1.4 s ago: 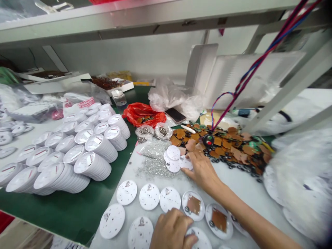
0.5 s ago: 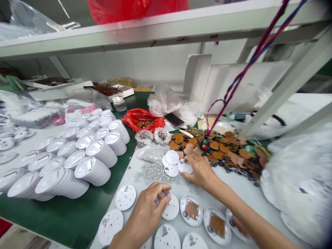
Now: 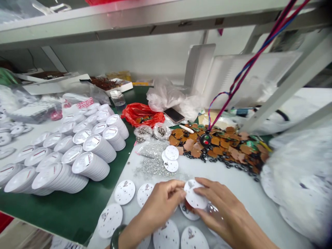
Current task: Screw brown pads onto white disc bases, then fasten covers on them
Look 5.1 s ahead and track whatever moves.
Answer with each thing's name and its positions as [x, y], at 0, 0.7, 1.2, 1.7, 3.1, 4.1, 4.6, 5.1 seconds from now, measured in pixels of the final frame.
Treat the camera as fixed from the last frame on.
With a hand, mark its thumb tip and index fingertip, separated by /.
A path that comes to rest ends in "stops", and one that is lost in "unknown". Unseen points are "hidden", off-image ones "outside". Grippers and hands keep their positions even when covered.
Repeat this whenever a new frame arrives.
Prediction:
white round cover: [196, 194] [189, 203] [188, 203] [186, 205] [167, 205] stops
white round cover: hidden hidden hidden hidden [186, 201] [219, 217] [214, 211] [212, 208]
left hand: [186, 194]/[187, 186] [179, 209]/[186, 185] [185, 201]/[186, 182] [182, 192]/[184, 197] [184, 189]/[182, 182] [199, 220]/[209, 193] [209, 207]/[211, 193] [206, 198]/[207, 199]
right hand: [200, 202]/[197, 192] [190, 212]/[190, 200] [192, 215]/[187, 195] [188, 204]/[184, 199] [202, 219]/[201, 214] [221, 229]/[216, 215] [220, 222]/[214, 200] [209, 210]/[205, 202]

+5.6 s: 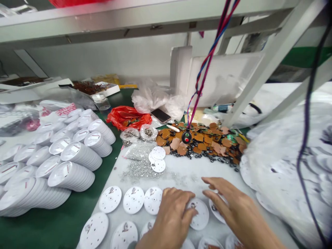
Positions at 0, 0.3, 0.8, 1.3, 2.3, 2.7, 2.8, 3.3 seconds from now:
white round cover: [197, 214] [191, 213] [182, 212] stops
white round cover: hidden [157, 153] [157, 152] [158, 151] [234, 210] [224, 206] [224, 206] [221, 203]
left hand: [194, 209]/[196, 198] [200, 232]/[197, 195] [173, 201]/[176, 184] [153, 177]/[154, 168] [207, 219]/[214, 187] [207, 213]/[215, 186] [208, 215]/[216, 189] [217, 202]/[219, 200]
right hand: [206, 191]/[199, 183] [169, 163]/[166, 157] [159, 154]/[158, 147] [156, 159]/[157, 148] [237, 219]/[232, 204] [228, 216]/[223, 203] [226, 216]/[223, 203] [228, 207]/[222, 191]

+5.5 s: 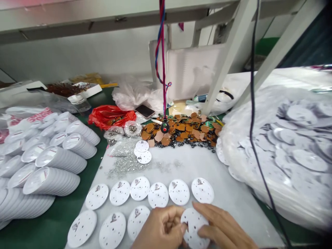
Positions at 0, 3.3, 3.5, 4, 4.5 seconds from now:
white round cover: [144, 157] [141, 159] [142, 158] [144, 155] [188, 213]

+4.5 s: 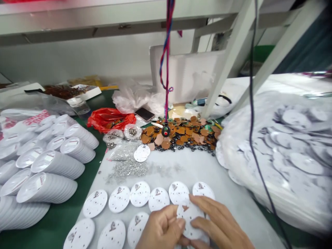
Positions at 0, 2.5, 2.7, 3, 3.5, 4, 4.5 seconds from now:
white round cover: [190, 220] [223, 230] [221, 229] [220, 220] stops
corded electric screwdriver: [166, 131] [166, 131] [166, 131] [166, 131] [156, 131] [200, 129] [202, 133]
right hand: [194, 232]/[194, 230] [228, 229]/[219, 214] [226, 226]/[220, 212] [214, 179]/[212, 165] [154, 132]/[156, 127] [187, 128]/[198, 128] unknown

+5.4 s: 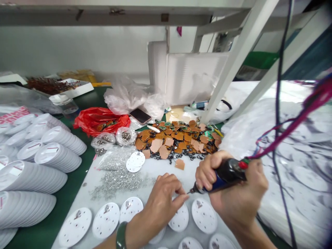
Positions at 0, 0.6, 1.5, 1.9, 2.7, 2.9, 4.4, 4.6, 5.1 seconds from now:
corded electric screwdriver: [223, 174] [241, 194] [259, 209] [276, 221] [254, 213] [277, 213] [243, 204] [227, 202] [215, 201]
left hand: [185, 197]/[183, 200] [191, 205]/[191, 210] [197, 214]/[198, 221] [211, 234]/[210, 220] [211, 231]/[208, 220] [213, 237]/[208, 220] [203, 232]/[199, 230] [215, 244]/[203, 224] [212, 241]/[203, 225]
right hand: [258, 154]/[218, 169] [278, 169]/[229, 186] [298, 176]/[245, 200] [312, 201]/[251, 215] [276, 198]/[234, 215] [318, 201]/[242, 205] [266, 181]/[226, 204] [241, 182]/[210, 202] [231, 183]/[202, 206]

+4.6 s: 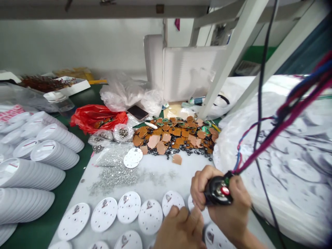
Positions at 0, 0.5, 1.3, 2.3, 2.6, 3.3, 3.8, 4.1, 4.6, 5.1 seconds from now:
corded electric screwdriver: [218, 191] [208, 191] [208, 166] [210, 193] [215, 193] [206, 195] [197, 196] [197, 194] [174, 170] [176, 171]
left hand: [210, 234]/[199, 215] [207, 231]/[199, 217] [176, 194]/[179, 186] [176, 209]/[175, 209] [176, 208]/[177, 210] [184, 216]/[180, 207] [180, 220]/[181, 208] [178, 219]/[179, 209] [159, 199]/[164, 204] [162, 190]/[166, 185]
right hand: [233, 172]/[204, 193] [223, 174]/[196, 197] [237, 145]/[201, 166] [246, 162]/[204, 195] [241, 163]/[204, 194] [227, 170]/[194, 196] [208, 177]/[185, 199] [217, 170]/[185, 195] [189, 150]/[167, 171] [191, 151]/[166, 171]

